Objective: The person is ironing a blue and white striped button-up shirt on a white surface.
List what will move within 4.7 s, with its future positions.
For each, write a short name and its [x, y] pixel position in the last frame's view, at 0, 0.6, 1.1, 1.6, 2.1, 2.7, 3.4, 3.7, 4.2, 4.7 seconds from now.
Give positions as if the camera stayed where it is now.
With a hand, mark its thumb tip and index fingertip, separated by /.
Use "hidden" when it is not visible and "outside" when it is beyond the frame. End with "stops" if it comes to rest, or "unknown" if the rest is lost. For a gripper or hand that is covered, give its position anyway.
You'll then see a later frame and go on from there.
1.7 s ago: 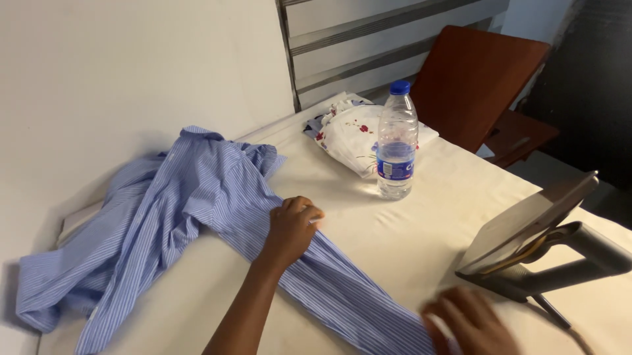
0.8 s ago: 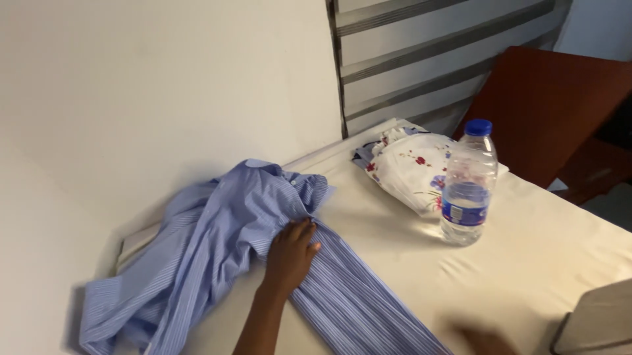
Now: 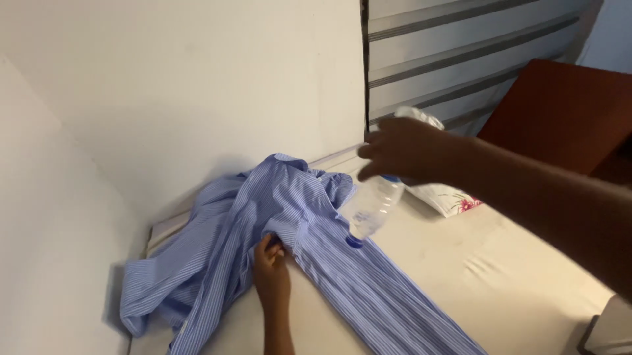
blue and white striped shirt: [272, 232] [284, 225] [284, 225] [284, 225] [284, 225] [284, 225] [284, 225] [281, 238] [275, 234] [275, 232]
clear plastic water bottle with blue cap: [387, 179] [446, 168] [420, 148] [336, 211] [170, 334] outside outside stops
grey clothes iron: [612, 330] [612, 330] [612, 330] [612, 330] [612, 330] [612, 330] [571, 290] outside [379, 263] [392, 256]
left hand: [281, 248]/[268, 237] [255, 231]/[260, 225] [258, 201]/[263, 186] [350, 217]/[316, 198] [209, 336]/[127, 343] outside [415, 285]/[400, 258] [343, 268]/[334, 251] [314, 254]/[309, 245] [307, 236]/[276, 226]
right hand: [397, 178]/[359, 172] [439, 162]/[401, 171] [419, 153]/[398, 142] [339, 244]/[336, 211] [385, 237]/[378, 200] outside [603, 273]/[591, 219] [430, 312]/[412, 283] [344, 219]/[341, 210] [358, 214]/[350, 203]

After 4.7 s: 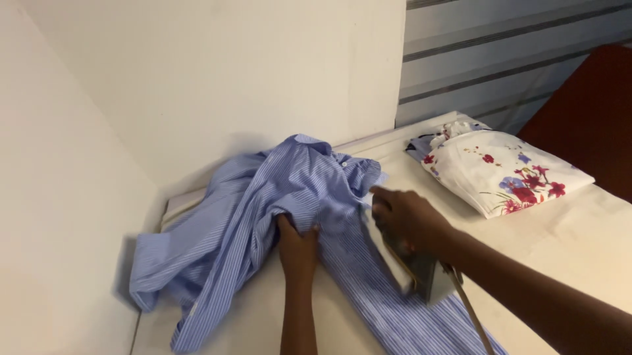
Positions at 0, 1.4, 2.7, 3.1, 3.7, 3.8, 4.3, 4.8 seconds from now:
blue and white striped shirt: [284, 217] [281, 212] [288, 210] [287, 204] stops
grey clothes iron: [408, 254] [409, 338] hidden [401, 288] [387, 265] [391, 257] [382, 217] [381, 218]
left hand: [318, 224]/[287, 211] [302, 225]/[275, 203] [360, 216]/[364, 205] [365, 192]/[363, 187] [348, 168]/[347, 166] [349, 161]/[350, 164] [322, 216]/[302, 220] [314, 220]/[294, 209]
right hand: [375, 207]/[367, 194] [371, 310]/[358, 282] unknown

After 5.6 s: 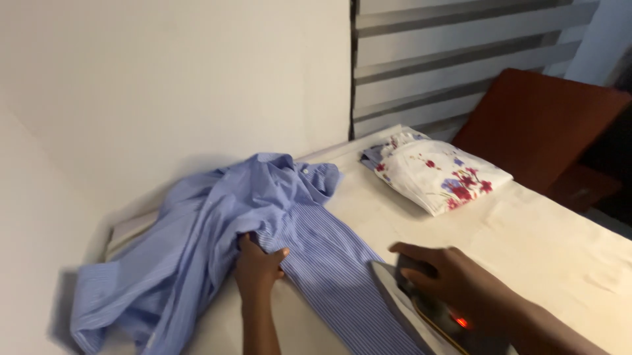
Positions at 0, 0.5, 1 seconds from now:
blue and white striped shirt: [242, 232] [246, 234] [258, 229]
grey clothes iron: [431, 314] outside outside
left hand: [282, 250]/[246, 237] [285, 259]/[250, 235] [298, 242]/[265, 217]

